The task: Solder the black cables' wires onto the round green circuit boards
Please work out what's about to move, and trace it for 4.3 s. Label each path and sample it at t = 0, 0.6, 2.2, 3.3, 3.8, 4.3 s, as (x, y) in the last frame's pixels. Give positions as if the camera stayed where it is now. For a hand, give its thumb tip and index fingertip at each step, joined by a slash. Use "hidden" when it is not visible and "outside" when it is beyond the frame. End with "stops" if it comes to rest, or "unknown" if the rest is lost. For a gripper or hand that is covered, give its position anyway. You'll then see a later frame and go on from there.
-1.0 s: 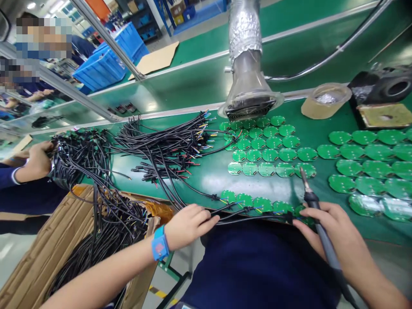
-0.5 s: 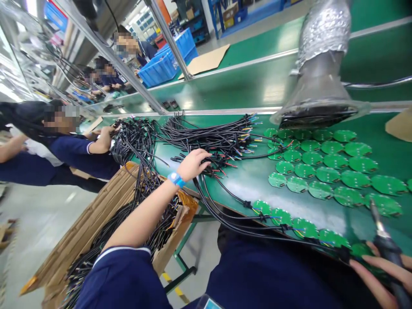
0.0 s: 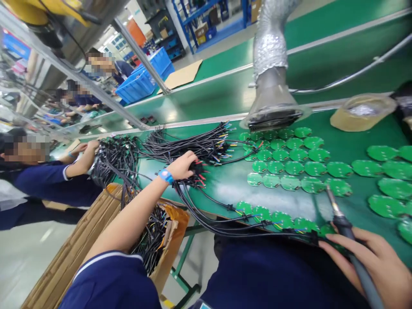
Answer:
soldering iron: (351, 245) (358, 259) (354, 255) (334, 230) (332, 231) (331, 228)
bunch of short black cables: (188, 173) (269, 177) (262, 176) stops
left hand: (192, 170)/(197, 164) (264, 185)/(271, 163) (223, 195)/(228, 190) (249, 206)/(246, 208) stops
right hand: (325, 245)/(326, 233) (326, 243)/(329, 233) (297, 231)/(298, 223) (292, 220)/(289, 216) (291, 220)/(288, 215) (294, 217)/(291, 213)

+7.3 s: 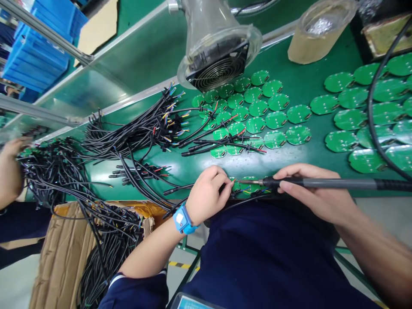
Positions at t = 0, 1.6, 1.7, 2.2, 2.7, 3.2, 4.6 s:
soldering iron: (319, 184) (350, 182) (355, 180) (368, 177) (359, 172) (354, 174) (352, 175)
short black cable: (196, 185) (220, 183) (220, 181) (212, 186) hidden hidden hidden
short black cable: hidden hidden hidden (235, 139) (219, 179) stops
left hand: (232, 183)/(232, 185) (235, 184)/(228, 187) (237, 180)/(230, 182) (249, 138)/(249, 140) (256, 182)/(256, 186) (255, 181)/(255, 184) (256, 184)/(254, 186)
right hand: (280, 183)/(276, 178) (321, 176)/(321, 172) (322, 174)/(324, 171) (320, 170)/(323, 169) (310, 171)/(306, 171) (306, 173)/(302, 172) (307, 176)/(304, 175)

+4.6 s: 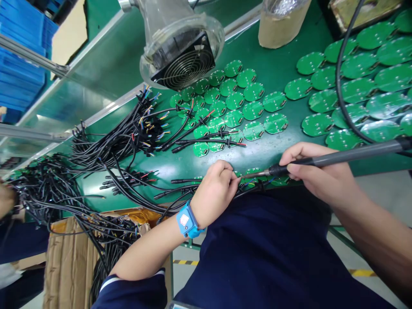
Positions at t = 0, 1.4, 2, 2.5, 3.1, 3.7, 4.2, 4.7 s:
soldering iron: (325, 160) (361, 172) (361, 173) (361, 173) (362, 171) (363, 172) (367, 176) (383, 179)
left hand: (239, 180)/(238, 181) (256, 174)/(256, 175) (257, 173)/(257, 178) (257, 173)/(256, 178) (258, 175)/(258, 179) (256, 175)/(256, 181) (257, 174)/(254, 180) (238, 132)/(241, 132)
right hand: (285, 166)/(282, 165) (324, 165)/(330, 168) unknown

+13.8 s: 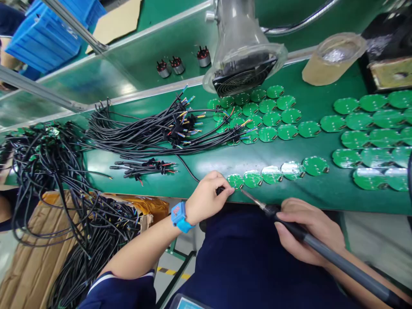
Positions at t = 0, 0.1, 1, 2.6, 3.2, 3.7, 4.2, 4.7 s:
soldering iron: (309, 240) (305, 239) (291, 243) (291, 226) (288, 230) (317, 225) (347, 219) (357, 236)
long black cable with colored wires: (191, 172) (190, 172) (190, 173) (190, 174) (190, 173) (190, 170) (196, 182) (196, 182)
long black cable with colored wires: hidden hidden hidden hidden hidden hidden (195, 144) (200, 160)
left hand: (234, 189)/(233, 193) (233, 189)/(233, 194) (231, 189)/(230, 192) (230, 186)/(231, 190) (230, 185)/(229, 191) (232, 186)/(224, 190) (241, 125)/(240, 126) (252, 176)/(251, 177)
right hand: (278, 222)/(277, 216) (274, 220)/(271, 214) (264, 220)/(260, 219) (262, 209)/(262, 204) (261, 211)/(259, 207) unknown

